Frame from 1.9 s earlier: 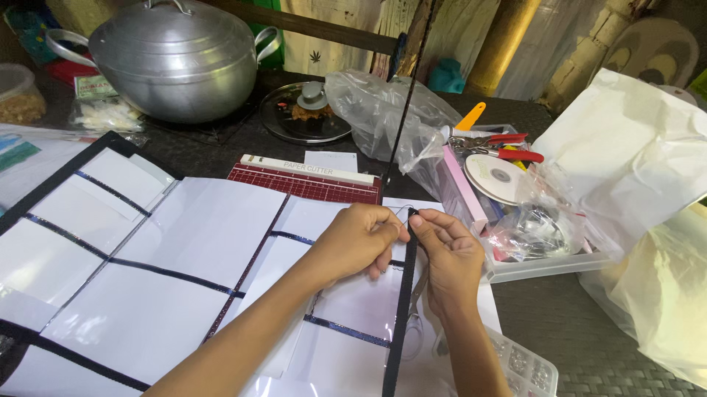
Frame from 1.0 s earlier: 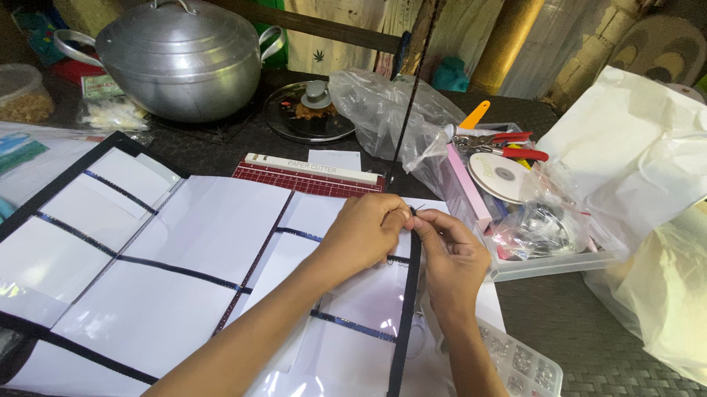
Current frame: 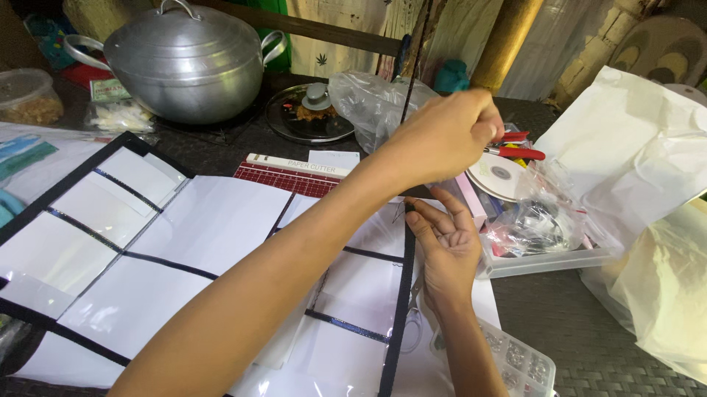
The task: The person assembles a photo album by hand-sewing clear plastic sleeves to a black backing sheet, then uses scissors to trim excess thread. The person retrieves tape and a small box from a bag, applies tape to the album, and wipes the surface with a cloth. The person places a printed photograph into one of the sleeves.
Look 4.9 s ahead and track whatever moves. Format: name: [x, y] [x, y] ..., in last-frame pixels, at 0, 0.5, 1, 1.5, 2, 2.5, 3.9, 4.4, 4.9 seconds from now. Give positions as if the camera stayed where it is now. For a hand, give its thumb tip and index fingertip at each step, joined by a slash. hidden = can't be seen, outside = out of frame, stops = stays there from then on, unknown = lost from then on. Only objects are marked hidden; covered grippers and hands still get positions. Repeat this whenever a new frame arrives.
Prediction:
black-edged photo album with clear sleeves: [212, 277] [206, 273] [219, 280] [219, 283] [217, 281] [217, 279] [185, 264] [186, 263] [220, 277]
sewing needle with black thread: [494, 128] [443, 175] [400, 215] [400, 215] [404, 206] hidden [416, 47] [360, 31] [396, 211]
left hand: [497, 119]/[493, 124] [458, 17]/[467, 11] [392, 221]/[399, 236] [389, 220]/[394, 234] [390, 205]/[384, 203] [458, 154]/[449, 158] [413, 57]/[420, 11] [362, 68]/[374, 68] [389, 216]/[391, 230]
right hand: [412, 218]/[433, 190] [419, 217]/[436, 196] [417, 218]/[417, 210] [415, 220]/[419, 209] [406, 222]/[409, 213] [410, 220]/[415, 211] [411, 214]/[424, 193] [411, 214]/[410, 207] [413, 216]/[416, 208]

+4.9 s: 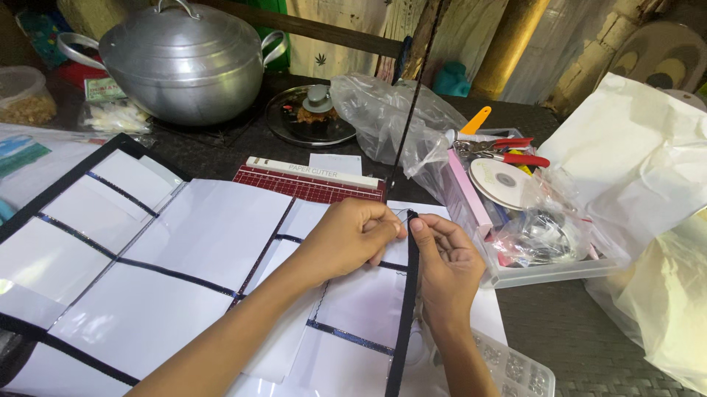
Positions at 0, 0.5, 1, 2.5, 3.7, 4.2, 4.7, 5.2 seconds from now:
sewing needle with black thread: [402, 222] [404, 221] [402, 222] [498, 115] [410, 222] [410, 220] [424, 209] [444, 165]
left hand: [395, 228]/[396, 241] [399, 226]/[400, 240] [399, 226]/[401, 238] [493, 126]/[483, 133] [405, 228]/[401, 242] [406, 228]/[397, 240] [417, 203]/[410, 195] [473, 167]/[463, 167]

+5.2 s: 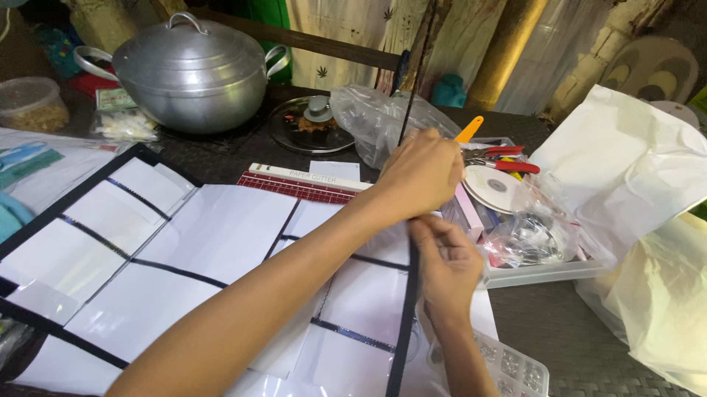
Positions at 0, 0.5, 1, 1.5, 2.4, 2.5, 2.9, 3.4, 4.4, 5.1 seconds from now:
black-edged photo album with clear sleeves: [218, 285] [204, 278] [199, 275] [222, 283] [226, 286] [224, 284] [219, 282] [223, 284] stops
sewing needle with black thread: [435, 167] [456, 119] [481, 63] [409, 200] [403, 220] [402, 220] [403, 220] [406, 219] [407, 218] [422, 213]
left hand: [464, 170]/[455, 170] [462, 99]/[457, 100] [476, 83]/[486, 69] [400, 209]/[402, 218] [397, 227]/[395, 232] [394, 223]/[393, 225] [389, 220]/[393, 223] [393, 219]/[398, 222] [395, 217]/[399, 218] [405, 215]/[398, 213]

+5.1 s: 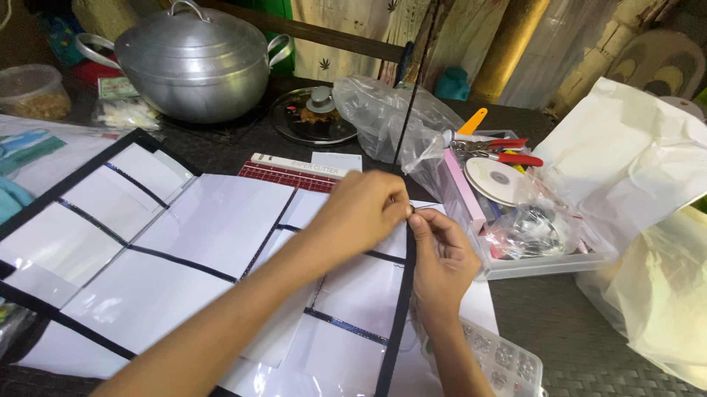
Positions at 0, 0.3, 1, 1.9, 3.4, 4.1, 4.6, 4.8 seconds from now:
black-edged photo album with clear sleeves: [223, 277] [197, 262] [197, 267] [212, 269] [217, 273] [203, 267] [197, 262] [190, 259]
sewing needle with black thread: [423, 206] [418, 201] [457, 68] [392, 83] [420, 204] [464, 134] [481, 94] [469, 78]
left hand: [406, 208]/[399, 206] [440, 184]/[432, 185] [454, 77]/[455, 86] [398, 106]/[409, 110] [410, 200]/[414, 184] [462, 139]/[465, 145] [473, 98]/[480, 110] [461, 75]/[470, 88]
right hand: [415, 221]/[418, 212] [408, 222]/[412, 212] [409, 220]/[436, 190] [408, 219]/[404, 213] [407, 225]/[411, 216] [409, 219]/[410, 202] stops

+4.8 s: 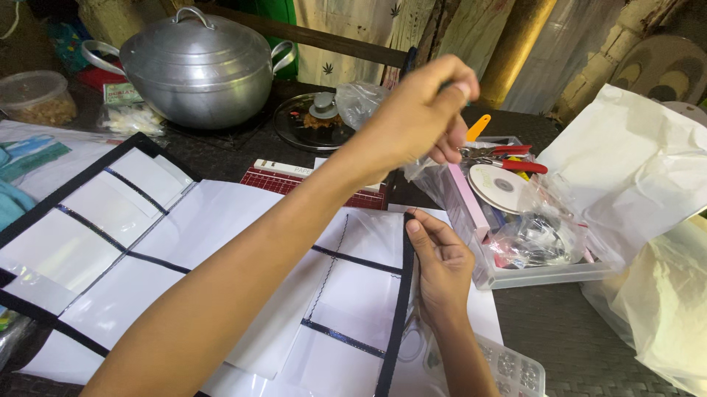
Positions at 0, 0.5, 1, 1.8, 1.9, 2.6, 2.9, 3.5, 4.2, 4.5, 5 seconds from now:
black-edged photo album with clear sleeves: [188, 271] [221, 285] [222, 288] [218, 283] [220, 284] [213, 287] [217, 285] stops
sewing needle with black thread: [472, 85] [406, 196] [403, 225] [418, 215] [417, 207] [409, 177] [407, 178] [413, 161] [421, 162] [393, 123] [395, 179]
left hand: [463, 82]/[473, 95] [395, 208]/[402, 218] [393, 235]/[395, 247] [413, 211]/[408, 214] [423, 196]/[418, 203] [418, 148]/[418, 150] [411, 151]/[412, 154] [411, 135]/[415, 142] [417, 130]/[421, 137] [388, 103]/[397, 111] [391, 191]/[398, 194]

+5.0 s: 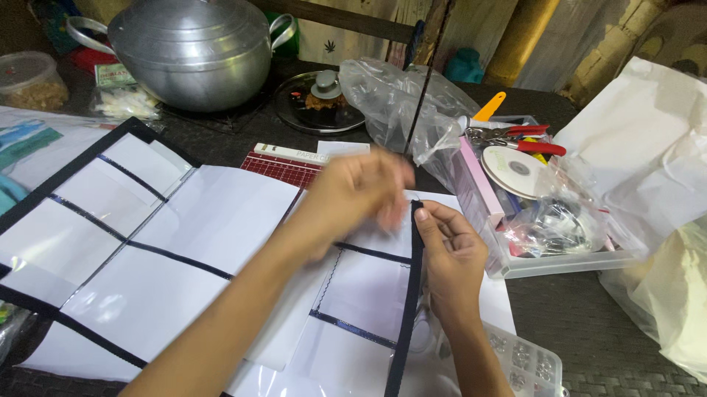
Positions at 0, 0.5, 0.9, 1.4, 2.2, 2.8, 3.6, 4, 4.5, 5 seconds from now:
sewing needle with black thread: [406, 164] [407, 218] [413, 204] [419, 191] [426, 84] [403, 216] [398, 215] [403, 213] [399, 216] [427, 194]
left hand: [402, 177]/[409, 179] [403, 224]/[406, 234] [404, 216]/[403, 225] [421, 184]/[421, 185] [422, 81]/[425, 88] [399, 225]/[398, 228] [392, 217]/[389, 220] [400, 213]/[396, 215] [389, 218]/[394, 220] [428, 192]/[426, 187]
right hand: [422, 218]/[418, 208] [424, 219]/[425, 209] [416, 220]/[417, 210] [415, 220]/[417, 209] [420, 218]/[415, 213] [416, 221]/[421, 210] [407, 223]/[414, 216] [409, 225]/[412, 218] [413, 224]/[417, 214] [414, 221]/[418, 211]

